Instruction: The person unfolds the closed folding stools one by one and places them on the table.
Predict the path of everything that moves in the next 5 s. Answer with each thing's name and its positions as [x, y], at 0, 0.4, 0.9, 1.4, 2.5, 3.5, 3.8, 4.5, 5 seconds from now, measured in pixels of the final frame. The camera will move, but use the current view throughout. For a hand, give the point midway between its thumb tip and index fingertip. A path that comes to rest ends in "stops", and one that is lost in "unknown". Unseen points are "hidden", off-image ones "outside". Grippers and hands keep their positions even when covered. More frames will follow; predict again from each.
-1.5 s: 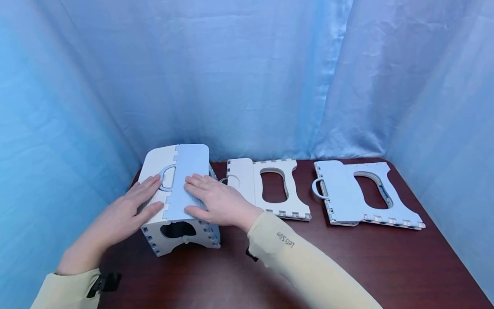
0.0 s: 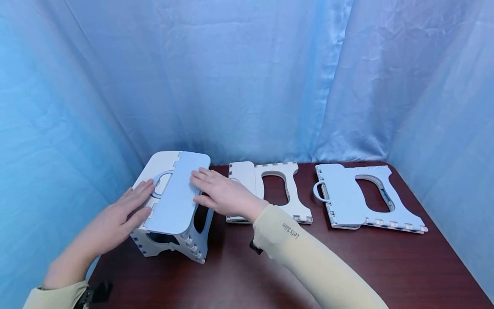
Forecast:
blue and white folding stool: [173, 203] [167, 203] [166, 204] [163, 202] [158, 190] [162, 182] [163, 181] stops
left hand: [157, 198] [173, 213] [181, 221] [174, 221] [138, 208] [140, 192] [140, 189] [152, 186] [151, 184]
right hand: [196, 190] [206, 177] [209, 179] [207, 182] [201, 195] [195, 208] [194, 208] [205, 212] [238, 211]

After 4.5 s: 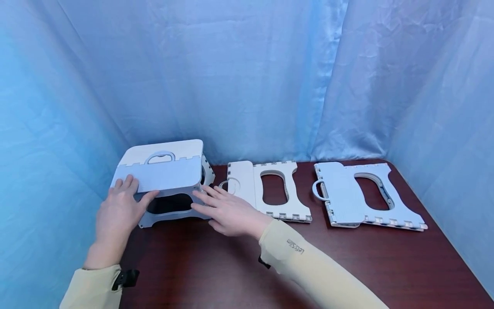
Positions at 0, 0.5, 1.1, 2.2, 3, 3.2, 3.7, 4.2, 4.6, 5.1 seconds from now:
left hand: [150, 187] [149, 184] [148, 181] [138, 176] [176, 179] [194, 181] [222, 183] [225, 179] [223, 176] [220, 180]
right hand: [203, 212] [237, 211] [260, 213] [276, 214] stops

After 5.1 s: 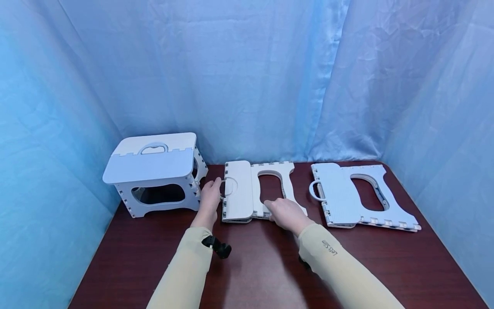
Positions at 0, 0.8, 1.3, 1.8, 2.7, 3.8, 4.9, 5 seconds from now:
white folding stool: [261, 191] [261, 191] [262, 195] [262, 195] [262, 190] [259, 186] [256, 183] [256, 182]
left hand: [217, 179] [218, 187] [219, 191] [219, 189] [221, 179] [225, 169] [227, 160] [227, 159]

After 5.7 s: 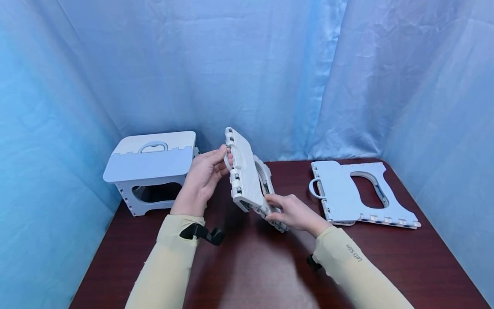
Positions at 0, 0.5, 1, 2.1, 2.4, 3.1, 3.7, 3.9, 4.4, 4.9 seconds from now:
white folding stool: [251, 178] [252, 177] [253, 175] [256, 175] [257, 175] [259, 176] stops
left hand: [230, 149] [237, 144] [240, 141] [251, 137] [253, 137] [259, 137] [252, 138] [247, 141] [245, 174] [253, 195]

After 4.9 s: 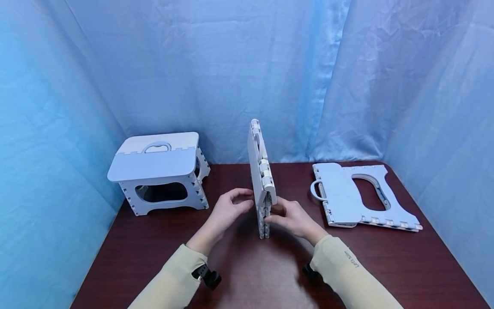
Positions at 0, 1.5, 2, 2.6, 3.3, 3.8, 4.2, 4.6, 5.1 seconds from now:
left hand: [255, 196] [264, 208] [264, 208] [265, 209] [263, 210] [262, 210] [260, 211] stops

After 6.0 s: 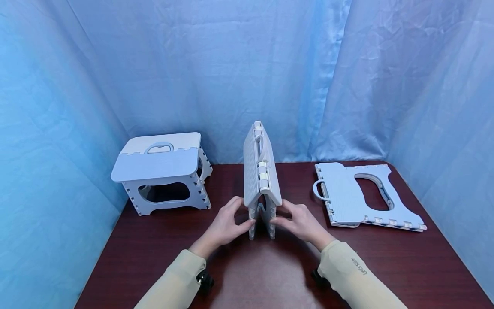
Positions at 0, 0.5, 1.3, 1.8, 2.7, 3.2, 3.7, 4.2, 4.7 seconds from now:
right hand: [273, 212] [274, 212] [276, 211] [276, 211] [279, 210] [280, 211] stops

